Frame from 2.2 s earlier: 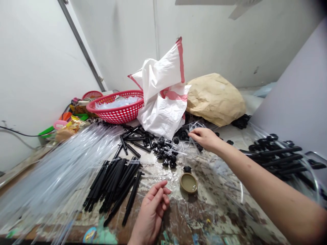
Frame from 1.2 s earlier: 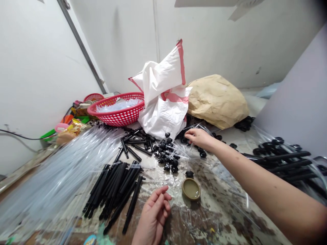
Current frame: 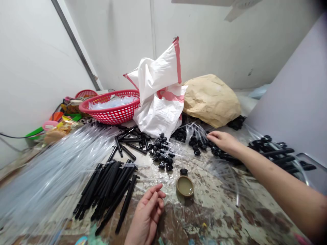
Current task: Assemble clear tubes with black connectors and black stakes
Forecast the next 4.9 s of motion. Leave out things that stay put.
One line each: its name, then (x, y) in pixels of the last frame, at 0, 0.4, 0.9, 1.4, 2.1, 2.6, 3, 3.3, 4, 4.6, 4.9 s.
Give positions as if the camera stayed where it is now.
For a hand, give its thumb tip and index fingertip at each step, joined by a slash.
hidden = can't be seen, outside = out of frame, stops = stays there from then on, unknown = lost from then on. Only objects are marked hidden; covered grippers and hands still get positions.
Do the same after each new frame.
black round connector: hidden (208, 145) (165, 201) (162, 198) (163, 202) (160, 202) (161, 200) (163, 200) (163, 202) (164, 206) (162, 206)
short clear tube: hidden hidden hidden (186, 186) (170, 221) (180, 191) (191, 192) (191, 187) (171, 201) (169, 205) (168, 202)
left hand: (158, 194)/(160, 186) (159, 194)/(160, 186) (163, 203)/(167, 189) (161, 202)/(161, 188) (163, 210)/(164, 193) (157, 204)/(161, 193) (158, 201)/(161, 189) (161, 201)/(163, 189) (162, 206)/(163, 193) (163, 209)/(164, 196) (161, 209)/(163, 196)
right hand: (207, 136)/(207, 138) (204, 148)/(206, 149) (171, 206)/(160, 194) (195, 186)/(186, 186) (174, 215)/(172, 214) (184, 199)/(177, 189) (194, 187)/(193, 190) (194, 184)/(195, 189) (175, 197)/(173, 201) (170, 202)/(171, 206) (168, 202)/(169, 209)

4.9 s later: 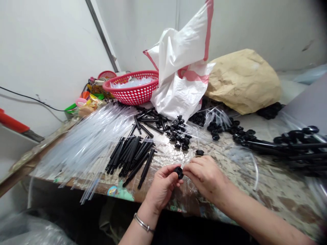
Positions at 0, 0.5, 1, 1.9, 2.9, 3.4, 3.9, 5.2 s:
black round connector: (178, 173) (176, 122) hidden hidden hidden hidden hidden hidden
short clear tube: (184, 171) (185, 124) hidden hidden hidden hidden hidden hidden
black round connector: (199, 152) (199, 152) (199, 152) (199, 152) (199, 152) (202, 148) (218, 143) (206, 131)
black round connector: hidden hidden hidden (225, 133) (226, 155) hidden hidden (228, 160)
left hand: (178, 174)/(179, 166) (175, 166)/(178, 160) (177, 165)/(178, 160) (178, 165)/(178, 159) (189, 182)/(187, 173) (192, 182)/(193, 174) (191, 185)/(194, 177) (186, 189)/(192, 181)
right hand: (185, 170)/(184, 176) (191, 129)/(184, 126) (200, 121)/(198, 119) (225, 129)/(225, 129) (229, 151)/(223, 150) (201, 144)/(204, 149) (214, 142)/(214, 145) (206, 134)/(201, 133)

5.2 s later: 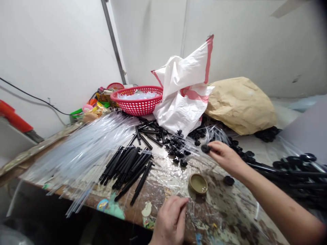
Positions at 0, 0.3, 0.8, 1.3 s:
left hand: (183, 211)/(190, 201) (182, 212)/(190, 202) outside/(177, 239) outside
right hand: (205, 151)/(201, 150) (187, 133)/(184, 130) (217, 187)/(209, 182) (231, 240)/(216, 225)

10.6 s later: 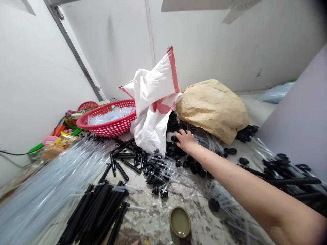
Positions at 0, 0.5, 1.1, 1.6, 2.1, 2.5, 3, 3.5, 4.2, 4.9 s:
black round connector: hidden (199, 150) (211, 190) outside outside outside outside outside outside outside
short clear tube: (247, 230) (247, 230) (247, 230) (247, 230) (248, 228) (238, 234) (186, 228) (186, 223) outside outside
right hand: (177, 142)/(175, 137) (197, 152)/(196, 148) (211, 202)/(203, 181) outside/(195, 241) (241, 211)/(246, 216) (238, 227)/(231, 223) (191, 229)/(188, 225) (189, 220)/(194, 226) outside outside

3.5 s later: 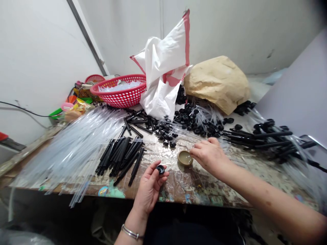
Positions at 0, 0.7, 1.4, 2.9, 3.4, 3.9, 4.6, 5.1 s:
black round connector: (160, 169) (162, 172) (164, 175) (109, 163) (164, 173) (169, 179) (166, 123) hidden
short clear tube: (190, 154) (183, 166) (171, 173) hidden (180, 162) (181, 180) (173, 123) hidden
left hand: (159, 169)/(160, 163) (162, 174)/(161, 164) (163, 176)/(164, 168) (111, 161)/(111, 155) (164, 176)/(163, 164) (169, 181)/(170, 168) (161, 162)/(163, 158) (159, 165)/(164, 164)
right hand: (192, 152)/(195, 157) (189, 165)/(186, 167) (174, 175)/(170, 175) (186, 189)/(180, 183) (191, 185)/(182, 174) (192, 181)/(184, 183) (176, 127)/(172, 126) (142, 133)/(144, 130)

